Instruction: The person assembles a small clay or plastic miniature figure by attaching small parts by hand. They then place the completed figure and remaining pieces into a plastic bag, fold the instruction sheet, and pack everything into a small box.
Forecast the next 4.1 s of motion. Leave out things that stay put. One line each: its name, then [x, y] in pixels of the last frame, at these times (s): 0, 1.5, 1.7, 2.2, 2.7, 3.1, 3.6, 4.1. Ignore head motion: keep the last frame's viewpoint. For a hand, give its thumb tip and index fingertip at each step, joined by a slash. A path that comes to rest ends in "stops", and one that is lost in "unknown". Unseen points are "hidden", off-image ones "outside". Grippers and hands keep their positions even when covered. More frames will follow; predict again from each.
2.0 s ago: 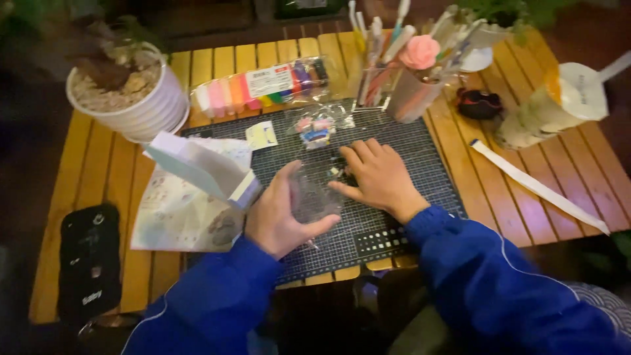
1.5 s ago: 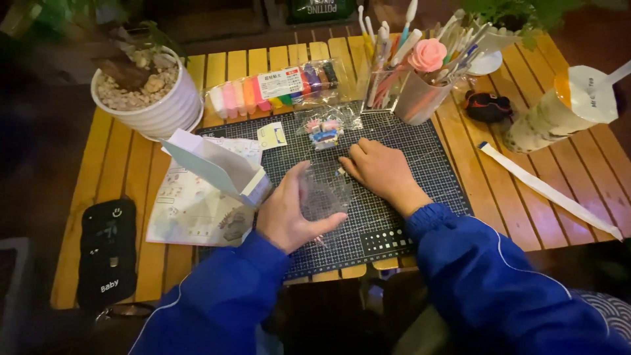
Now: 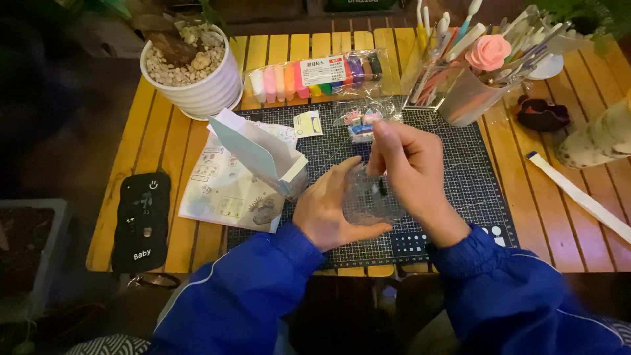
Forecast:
clear plastic parts bag: [371, 197] [361, 191] stops
left hand: [388, 230]/[358, 158] [377, 224]/[344, 158] [375, 224]/[342, 157] [376, 225]/[344, 157] [376, 222]/[342, 156] [374, 222]/[340, 157] stops
right hand: [376, 118]/[372, 172] [410, 128]/[410, 120] [413, 128]/[411, 123] [386, 144]/[394, 118] [389, 162]/[391, 136] [363, 172]/[387, 144] [369, 149]/[383, 155] [371, 151]/[383, 157]

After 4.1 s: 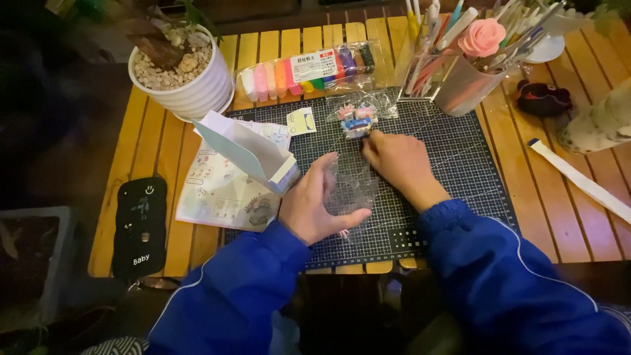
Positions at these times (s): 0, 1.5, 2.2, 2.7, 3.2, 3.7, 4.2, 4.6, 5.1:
left hand: [366, 217]/[332, 156] [383, 223]/[349, 158] [374, 217]/[335, 155] [372, 215]/[335, 155] [371, 216]/[334, 155] [375, 219]/[337, 152] [369, 212]/[330, 152] [368, 213]/[329, 151] [372, 215]/[335, 151]
right hand: [366, 145]/[379, 150] [339, 136]/[357, 159] [387, 141]/[393, 143] [384, 166]/[388, 162] [381, 159]/[388, 157] [366, 169]/[364, 168] [374, 165]/[370, 156] [375, 164]/[369, 159] [363, 163]/[363, 143]

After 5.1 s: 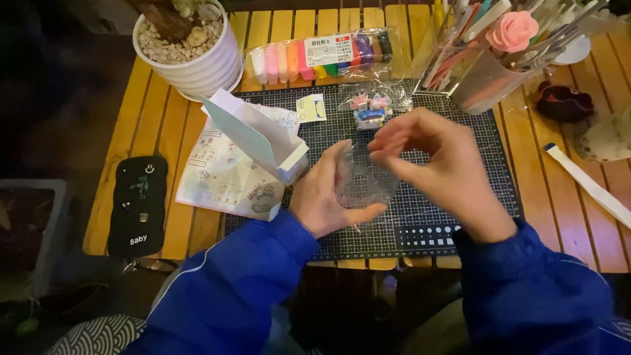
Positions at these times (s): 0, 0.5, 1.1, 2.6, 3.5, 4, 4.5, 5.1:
clear plastic parts bag: [365, 178] [363, 177] [364, 170] [393, 132] [385, 181] [363, 199] [334, 226] [358, 222]
small yellow sticker sheet: [311, 108] [311, 108] [311, 108] [311, 108] [311, 108] [311, 108] [302, 103] [382, 179]
left hand: [382, 211]/[348, 141] [381, 211]/[346, 139] [388, 202]/[341, 128] [380, 161]/[364, 131] [367, 204]/[349, 140] [338, 205]/[339, 178] [331, 229]/[318, 213] [352, 224]/[340, 206]
right hand: [380, 157]/[382, 135] [371, 171]/[373, 145] [372, 158]/[367, 141] [394, 154]/[397, 141] [415, 188]/[404, 167] [378, 149]/[381, 92] [298, 114]/[297, 100] [364, 185]/[364, 181]

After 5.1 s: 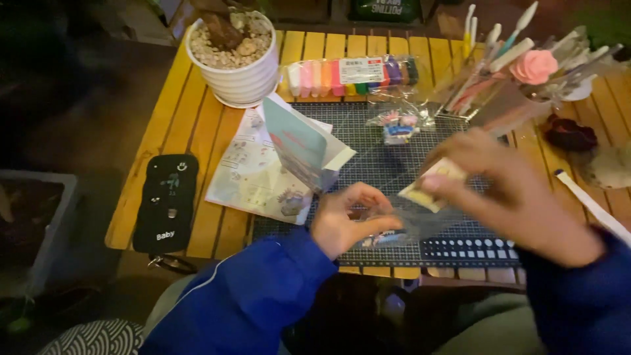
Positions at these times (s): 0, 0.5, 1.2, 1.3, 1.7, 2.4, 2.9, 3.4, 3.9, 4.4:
light blue cardboard box: [306, 148] [306, 148] [306, 148] [306, 148] [306, 148] [306, 152] [367, 258] [299, 250] [282, 209] [359, 163]
clear plastic parts bag: [404, 225] [422, 223] [415, 193] [421, 197] [435, 204] [449, 182] [423, 255] hidden hidden hidden
empty clear plastic wrapper: [402, 111] [402, 111] [402, 111] [402, 111] [402, 111] [402, 111] [402, 111] [402, 111] [393, 101] [413, 60]
small yellow sticker sheet: [434, 184] [413, 230] [418, 205] [421, 206] [442, 198] [460, 175] [420, 255] hidden hidden hidden
pink coral-shaped piece: hidden hidden [434, 235] [442, 237] [463, 225] [476, 210] hidden hidden hidden hidden
left hand: [399, 226]/[386, 209] [423, 227]/[414, 208] [390, 176]/[381, 153] [393, 175]/[380, 150] [401, 194]/[398, 169] [341, 193]/[265, 126] [351, 264]/[376, 208] [314, 274]/[336, 218] [294, 265]/[282, 206] [359, 219]/[346, 128]
right hand: [425, 186]/[420, 184] [448, 233]/[429, 209] [460, 213]/[485, 138] [451, 225]/[468, 147] [461, 202]/[456, 192] [488, 182]/[487, 159] [434, 250]/[405, 250] [322, 248]/[322, 232] [379, 111]/[391, 92] [406, 57]/[426, 39]

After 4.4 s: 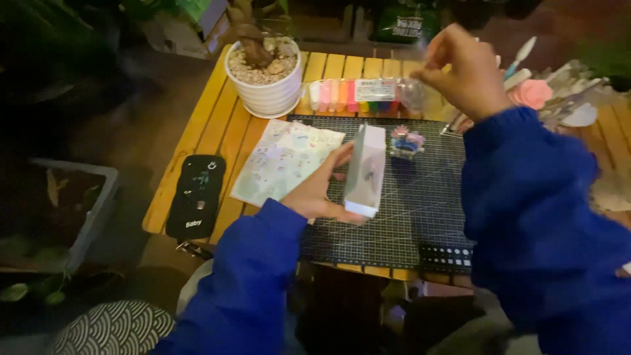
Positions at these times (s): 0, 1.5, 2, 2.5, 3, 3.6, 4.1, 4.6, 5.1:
light blue cardboard box: [365, 173] [371, 177] [360, 189] [364, 190] [396, 165] [410, 172] stops
printed instruction sheet: [286, 163] [286, 163] [286, 163] [286, 163] [294, 175] [268, 212] [337, 272] [381, 271] [395, 258]
empty clear plastic wrapper: [417, 87] [448, 220] [368, 195] hidden hidden [404, 167] stops
left hand: [360, 219]/[355, 142] [390, 256]/[398, 248] [365, 223]/[346, 177] [324, 210]/[314, 163] [270, 173]/[246, 156] [241, 215]/[213, 176] [276, 240]/[268, 218] [307, 241]/[304, 217] [323, 236]/[312, 205]
right hand: [412, 84]/[429, 70] [458, 231]/[464, 226] [372, 185]/[369, 184] [360, 213]/[377, 188] [377, 178]/[415, 166] [328, 226]/[336, 211] [394, 234]/[392, 220] [430, 231]/[423, 209] [443, 226]/[436, 212]

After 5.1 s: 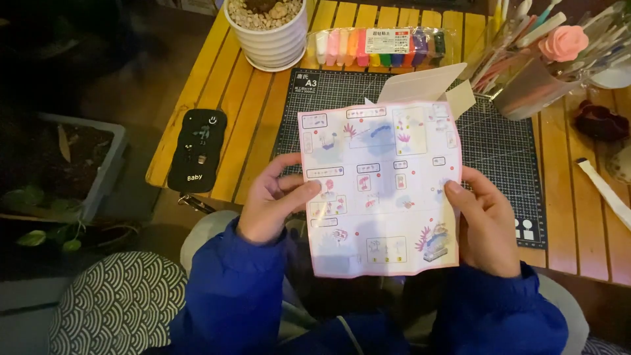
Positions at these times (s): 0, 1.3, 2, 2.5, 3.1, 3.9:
light blue cardboard box: [424, 89] [424, 89] [424, 89] [424, 89] [418, 116] [402, 127]
printed instruction sheet: [381, 189] [388, 226] [397, 226] [410, 211] [472, 126] [442, 153]
left hand: [319, 188]/[310, 157] [311, 191]/[327, 197] [394, 216]/[383, 175] [364, 185]/[357, 168] [390, 158]/[375, 116] [372, 170]/[369, 130]
right hand: [448, 182]/[442, 169] [469, 201]/[456, 200] [405, 201]/[397, 184] [414, 222]/[420, 189] [486, 139]/[496, 124] [445, 151]/[448, 147]

